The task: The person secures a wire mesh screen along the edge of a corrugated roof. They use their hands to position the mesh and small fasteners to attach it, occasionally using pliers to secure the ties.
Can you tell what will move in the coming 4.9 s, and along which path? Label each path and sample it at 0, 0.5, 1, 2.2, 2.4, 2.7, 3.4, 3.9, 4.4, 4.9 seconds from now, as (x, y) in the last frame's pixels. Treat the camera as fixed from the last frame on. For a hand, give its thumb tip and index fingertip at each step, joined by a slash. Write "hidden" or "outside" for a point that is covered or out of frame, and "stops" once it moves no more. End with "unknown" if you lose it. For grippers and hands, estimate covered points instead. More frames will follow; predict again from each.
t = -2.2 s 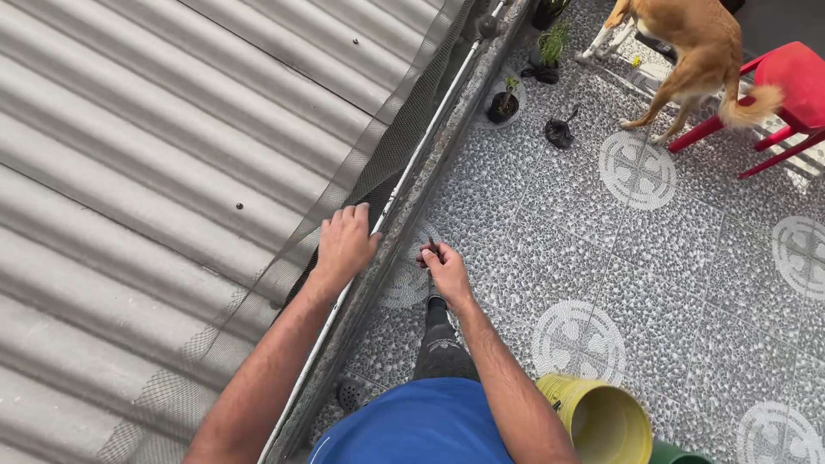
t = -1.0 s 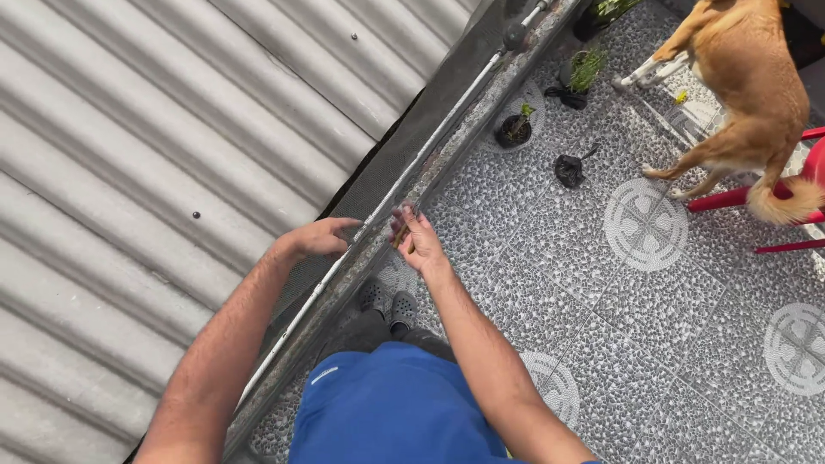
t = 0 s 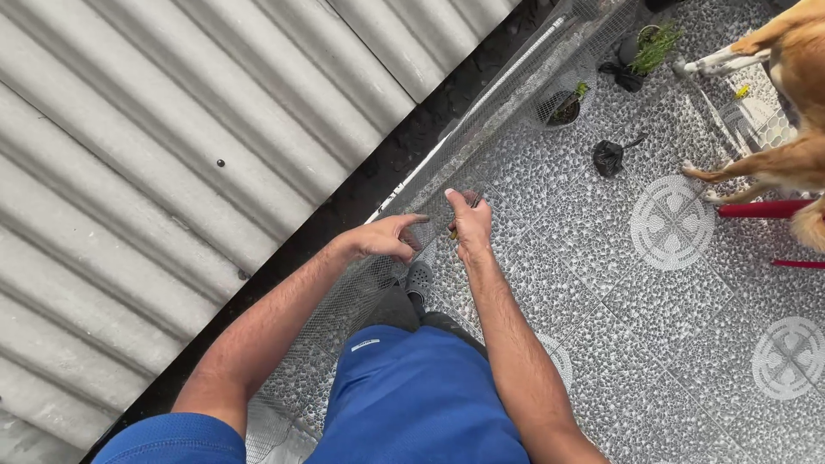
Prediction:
long grey wire mesh strip: (374, 271) (369, 256) (380, 208) (376, 237) (375, 237) (354, 228) (360, 216) (369, 231) (367, 201) (392, 193)
small dark pliers: (465, 214) (463, 200) (428, 203) (376, 164) (368, 169) (385, 170) (358, 159) (417, 188) (402, 164) (421, 107)
left hand: (411, 260)/(432, 221) (394, 236)/(415, 208) (402, 244)/(425, 217) (428, 222)/(431, 234) (433, 224)/(434, 236) (399, 211)/(404, 208) (421, 224)/(428, 236) (398, 215)/(394, 203) (377, 167)/(373, 172) (385, 176)/(380, 181)
right hand: (447, 191)/(457, 198) (442, 200)/(458, 200) (437, 196)/(441, 200) (396, 173)/(388, 168) (392, 176)/(377, 169) (405, 179)/(393, 169) (382, 171)/(366, 159) (436, 208)/(426, 188) (413, 162)/(411, 164) (418, 122)/(418, 115)

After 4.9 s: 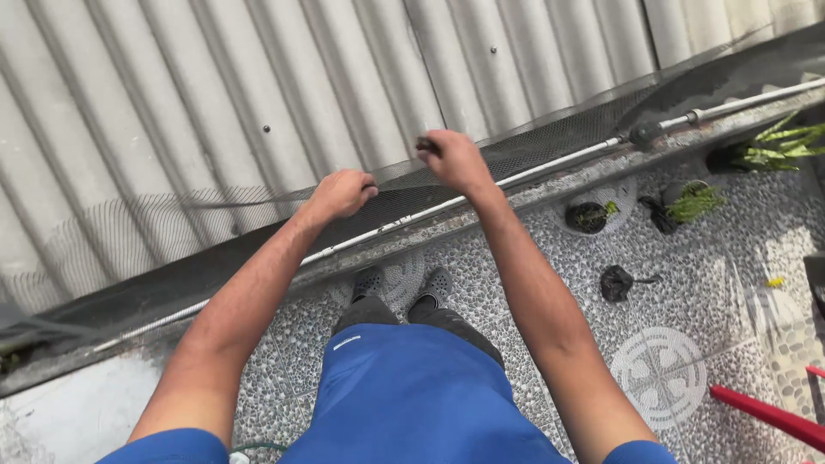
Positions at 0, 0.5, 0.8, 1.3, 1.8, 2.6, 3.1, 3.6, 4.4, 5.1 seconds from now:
long grey wire mesh strip: (374, 206) (382, 200) (334, 242) (259, 285) (143, 275) (173, 250) (203, 255) (126, 282) (160, 275) (160, 275)
small dark pliers: (427, 146) (468, 219) (416, 245) (320, 296) (166, 290) (135, 277) (115, 269) (116, 281) stops
left hand: (375, 190)/(371, 193) (380, 181)/(375, 172) (341, 251)/(338, 241) (214, 363)/(213, 353) (54, 292)/(43, 282) (49, 270)/(57, 271) (70, 278)/(77, 270) (67, 269)/(74, 267) (85, 262)/(99, 268) (94, 258)/(111, 260)
right hand: (419, 156)/(422, 151) (458, 209)/(448, 209) (415, 224)/(403, 233) (308, 304)/(307, 303) (159, 294)/(157, 292) (127, 278)/(127, 284) (109, 274)/(116, 282) (112, 293)/(124, 287) (109, 281)/(110, 277) (113, 285)/(109, 279)

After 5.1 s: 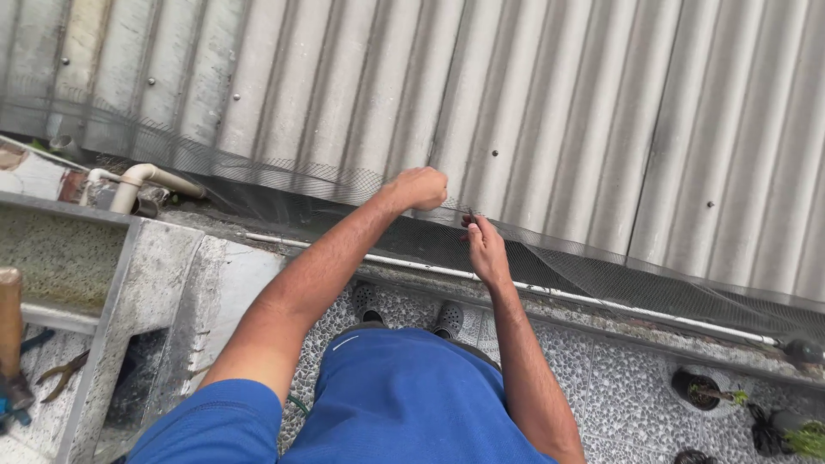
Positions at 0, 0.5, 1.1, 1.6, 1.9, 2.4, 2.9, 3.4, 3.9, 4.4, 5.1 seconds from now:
long grey wire mesh strip: (470, 232) (456, 236) (415, 225) (343, 200) (344, 199) (329, 209) (308, 193) (237, 185) (174, 155) (137, 139) (142, 140)
small dark pliers: (470, 218) (477, 209) (436, 227) (302, 205) (296, 200) (279, 191) (277, 206) (185, 170) (78, 76) (82, 68) (67, 82)
left hand: (441, 191)/(437, 197) (450, 197)/(446, 198) (262, 200)/(263, 189) (239, 164)/(235, 159) (242, 157)/(242, 162) (245, 161)/(245, 166) (205, 131)/(208, 126) (18, 130)/(25, 124) (77, 89)/(74, 89) (51, 85)/(56, 89) (60, 82)/(64, 90)
right hand: (472, 224)/(461, 216) (479, 215)/(465, 211) (437, 232)/(425, 228) (302, 208)/(294, 206) (296, 201)/(288, 201) (279, 193)/(269, 196) (277, 206)/(270, 208) (168, 178)/(188, 187) (69, 91)/(81, 90) (68, 80)/(84, 90) (49, 79)/(99, 89)

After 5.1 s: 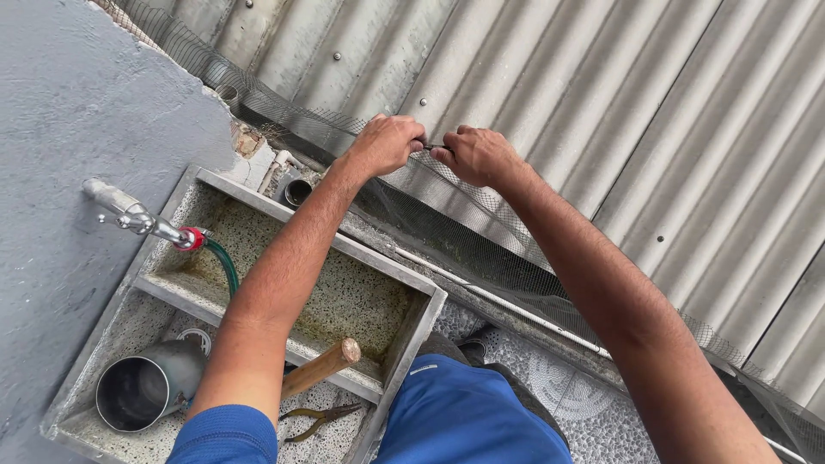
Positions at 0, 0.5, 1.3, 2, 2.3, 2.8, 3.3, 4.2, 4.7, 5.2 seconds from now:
long grey wire mesh strip: (496, 232) (490, 232) (494, 236) (503, 240) (503, 241) (501, 241) (501, 236) (506, 245) stops
small dark pliers: (436, 147) (432, 147) (432, 143) (436, 145) (437, 146) (448, 131) (470, 144) (454, 154) (448, 151) (446, 151)
left hand: (427, 144)/(419, 148) (429, 144)/(421, 147) (426, 144)/(425, 148) (426, 144)/(427, 148) (427, 143)/(428, 146) (426, 144)/(432, 135) (421, 135)/(427, 139) (443, 152)/(439, 146) stops
right hand: (431, 147)/(454, 156) (429, 143)/(453, 165) (433, 137)/(457, 164) (437, 141)/(464, 156) (435, 137)/(470, 163) (447, 123)/(465, 157) (472, 136)/(474, 171) (456, 150)/(466, 168) (449, 146)/(457, 166) (449, 145)/(465, 166)

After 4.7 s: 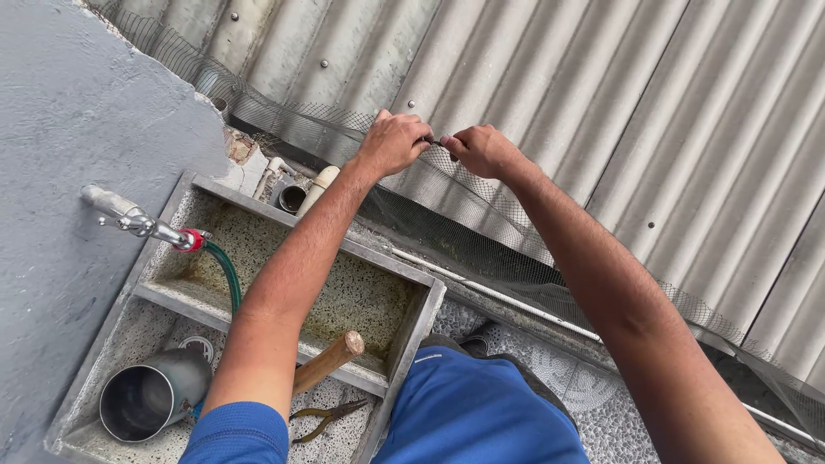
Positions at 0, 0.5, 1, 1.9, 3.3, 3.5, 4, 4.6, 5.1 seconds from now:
long grey wire mesh strip: (496, 232) (501, 233) (505, 233) (503, 232) (527, 245) (525, 245) (519, 246) (515, 247) (524, 246)
small dark pliers: (440, 143) (437, 143) (484, 144) (455, 155) (496, 184) (494, 183) (494, 180) (493, 178) (527, 170)
left hand: (434, 144)/(429, 140) (434, 146)/(430, 144) (447, 162)/(447, 147) (448, 155)/(448, 151) (483, 181)/(481, 180) (483, 181)/(480, 182) (483, 180)/(484, 180) stops
right hand: (440, 137)/(449, 157) (440, 137)/(456, 157) (483, 138)/(489, 158) (458, 151)/(467, 170) (501, 182)/(509, 194) (496, 181)/(506, 193) (496, 175)/(505, 200) (497, 173)/(508, 193) (529, 164)/(528, 188)

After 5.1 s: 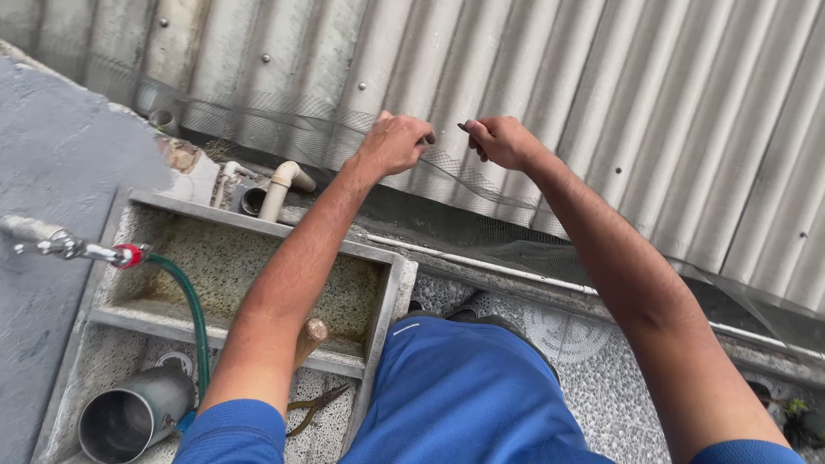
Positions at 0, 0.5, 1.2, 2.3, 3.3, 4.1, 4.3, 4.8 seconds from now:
long grey wire mesh strip: (477, 206) (492, 210) (489, 215) (519, 225) (511, 223) (523, 229) (525, 226) (528, 221)
small dark pliers: (467, 129) (492, 163) (513, 172) (518, 179) (517, 174) (534, 175) (561, 176) (562, 249)
left hand: (428, 148)/(432, 144) (451, 163)/(447, 161) (444, 158)/(442, 163) (496, 184)/(490, 183) (490, 181)/(492, 180) (482, 193)/(476, 187) (475, 191)/(470, 190) (473, 176)/(464, 183)
right hand: (467, 122)/(473, 147) (494, 162)/(501, 171) (511, 177)/(515, 181) (515, 198)/(523, 181) (516, 194)/(526, 180) (531, 185)/(535, 178) (552, 185)/(557, 176) (552, 252)/(555, 244)

